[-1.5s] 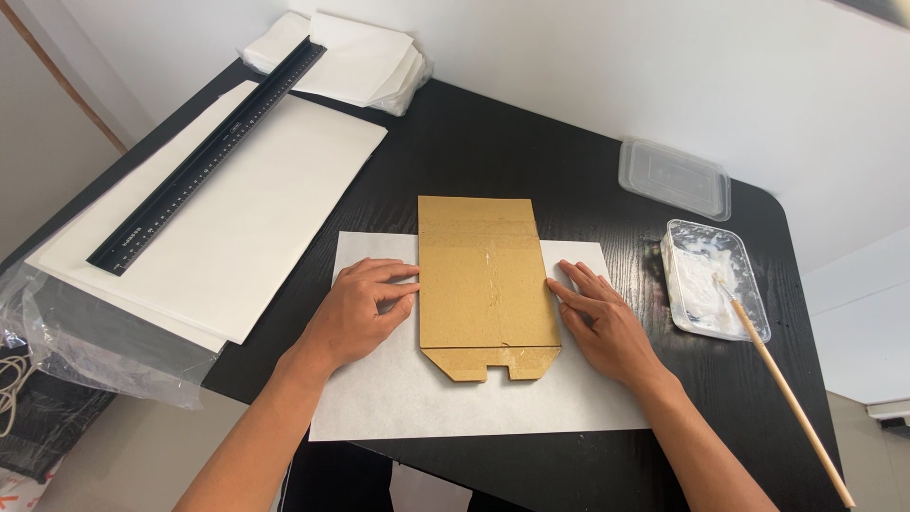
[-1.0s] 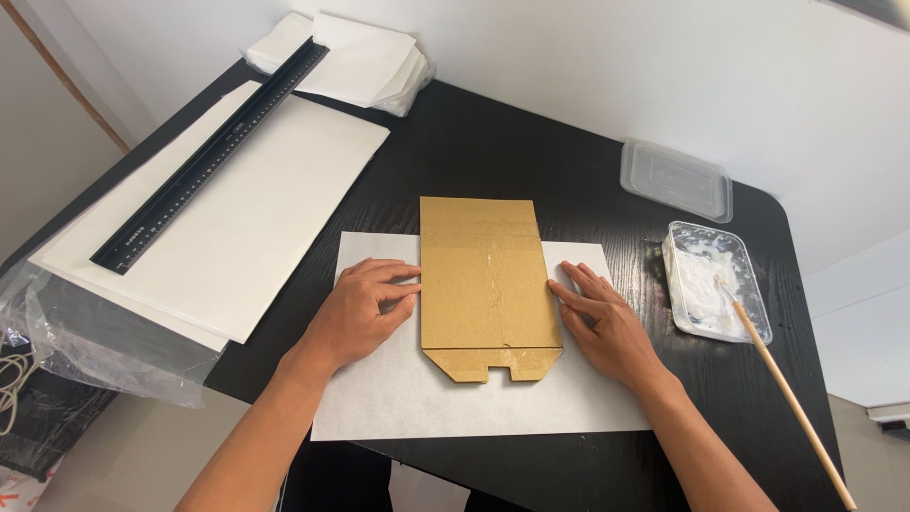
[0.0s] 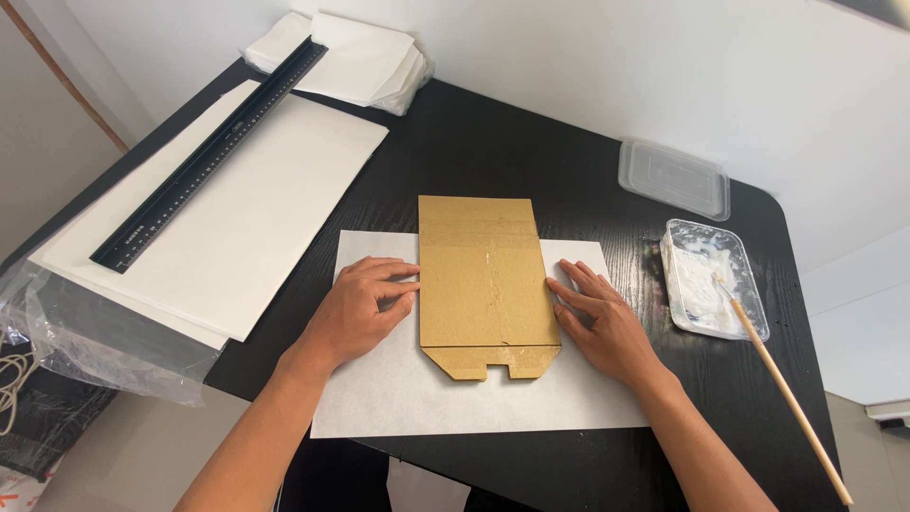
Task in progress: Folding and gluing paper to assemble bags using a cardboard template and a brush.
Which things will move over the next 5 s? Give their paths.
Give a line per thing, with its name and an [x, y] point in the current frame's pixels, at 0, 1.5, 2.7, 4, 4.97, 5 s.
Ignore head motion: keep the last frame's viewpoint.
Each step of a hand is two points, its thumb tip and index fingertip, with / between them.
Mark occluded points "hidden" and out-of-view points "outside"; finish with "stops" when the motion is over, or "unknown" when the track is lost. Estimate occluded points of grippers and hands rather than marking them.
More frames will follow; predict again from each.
white paper sheet: [476, 390] [475, 389] [478, 388] [492, 359] [481, 355] [481, 355]
left hand: [420, 292]/[422, 288] [384, 290]/[372, 260] [371, 296]/[348, 326] [493, 302]/[494, 305] [488, 288]/[465, 253] [488, 288]/[466, 253]

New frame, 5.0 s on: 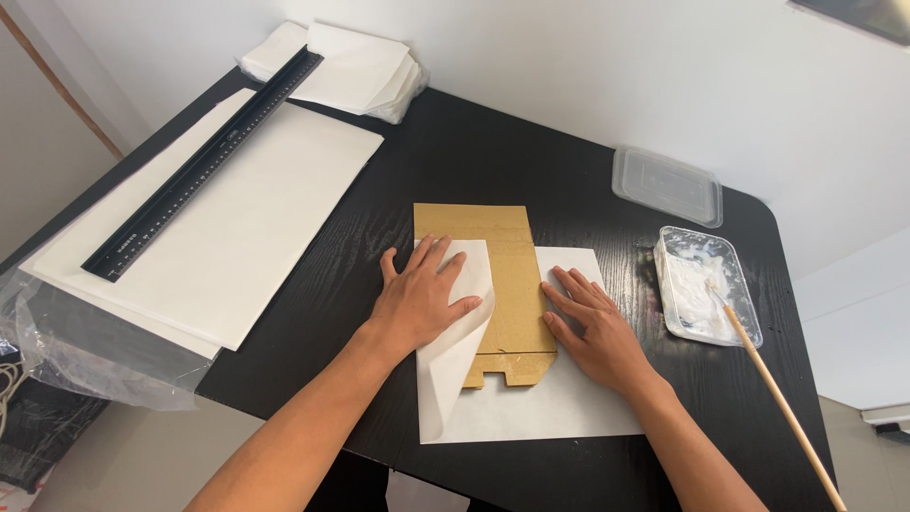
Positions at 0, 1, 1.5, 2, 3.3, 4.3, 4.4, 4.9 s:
white paper sheet: [476, 363] [493, 363] [498, 361] [497, 362] [495, 351] [467, 398] stops
left hand: [482, 295]/[461, 260] [505, 331]/[493, 281] [509, 337]/[489, 278] [509, 334]/[489, 280] [446, 237]/[431, 213] [354, 182]/[412, 210] [361, 180]/[417, 206] [371, 178]/[421, 202]

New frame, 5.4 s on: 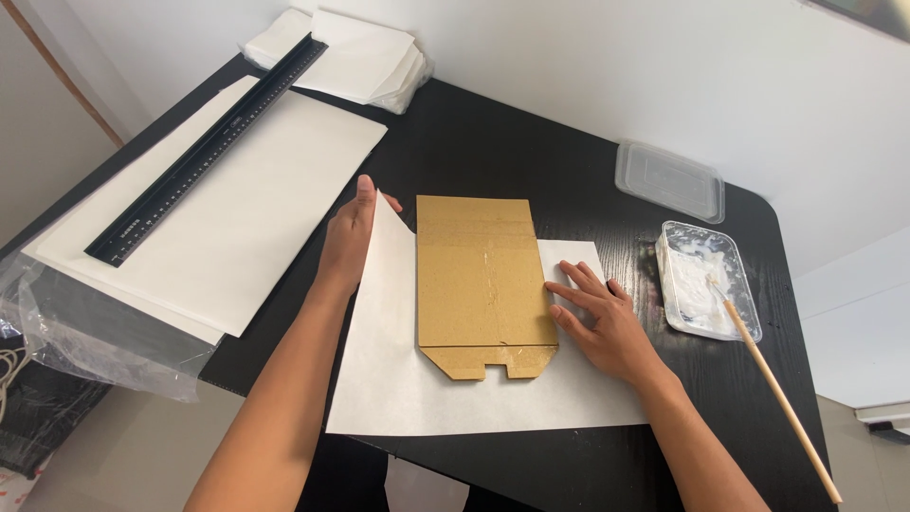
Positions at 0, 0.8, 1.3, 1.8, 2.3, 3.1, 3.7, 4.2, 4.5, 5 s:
white paper sheet: [466, 388] [467, 388] [493, 342] [498, 344] [498, 342] [498, 345] [503, 342] [498, 344] stops
brown cardboard template: [481, 286] [481, 286] [481, 286] [481, 286] [481, 286] [481, 286] [488, 279] [488, 279] [450, 226] [455, 221]
left hand: [358, 177]/[405, 215] [390, 250]/[374, 273] [490, 255]/[480, 265] [488, 275]/[488, 283] [484, 281]/[484, 259] [492, 293]/[494, 268] [492, 300]/[491, 270] [495, 301]/[487, 267] [493, 303]/[488, 268] [476, 293]/[475, 253]
right hand: [549, 307]/[544, 284] [550, 308]/[544, 284] [549, 309]/[545, 286] [549, 310]/[544, 284] [549, 312]/[545, 284] [551, 305]/[558, 272] [601, 301]/[652, 246] [534, 289]/[526, 298] [493, 300]/[499, 312] [475, 310]/[481, 274]

